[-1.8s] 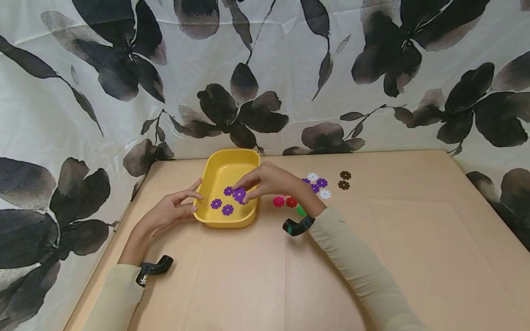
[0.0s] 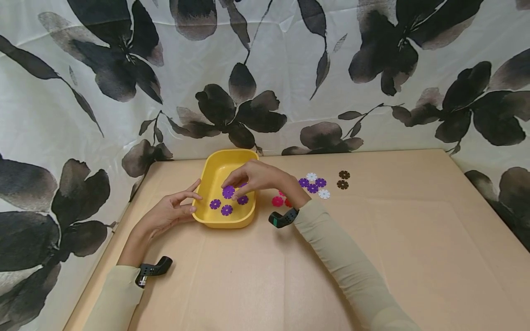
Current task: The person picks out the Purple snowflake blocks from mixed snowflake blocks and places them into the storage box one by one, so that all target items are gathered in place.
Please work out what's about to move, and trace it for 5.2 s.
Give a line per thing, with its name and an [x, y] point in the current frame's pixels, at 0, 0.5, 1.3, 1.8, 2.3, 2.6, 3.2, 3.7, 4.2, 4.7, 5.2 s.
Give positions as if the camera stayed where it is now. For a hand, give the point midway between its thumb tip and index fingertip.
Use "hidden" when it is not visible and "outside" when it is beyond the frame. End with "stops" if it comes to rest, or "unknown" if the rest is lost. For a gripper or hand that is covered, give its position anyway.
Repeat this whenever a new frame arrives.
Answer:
purple snowflake block: [229, 191] [229, 194] [244, 212] stops
right hand: [226, 195] [226, 198] [242, 190] [278, 178] [309, 177] [318, 177] [321, 183] stops

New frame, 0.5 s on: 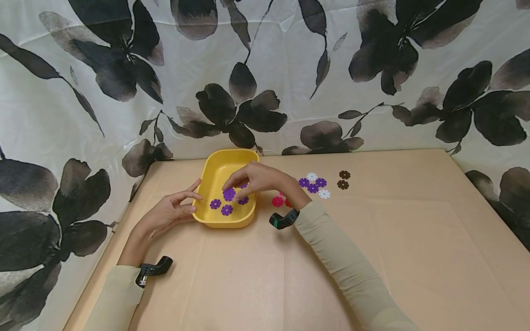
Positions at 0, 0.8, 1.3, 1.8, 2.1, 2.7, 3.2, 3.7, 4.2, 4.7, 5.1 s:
purple snowflake block: [229, 194] [244, 212] stops
right hand: [226, 197] [242, 190] [279, 178] [309, 177] [318, 177] [321, 182] [321, 183] [321, 184] [324, 181] [321, 181] [317, 181]

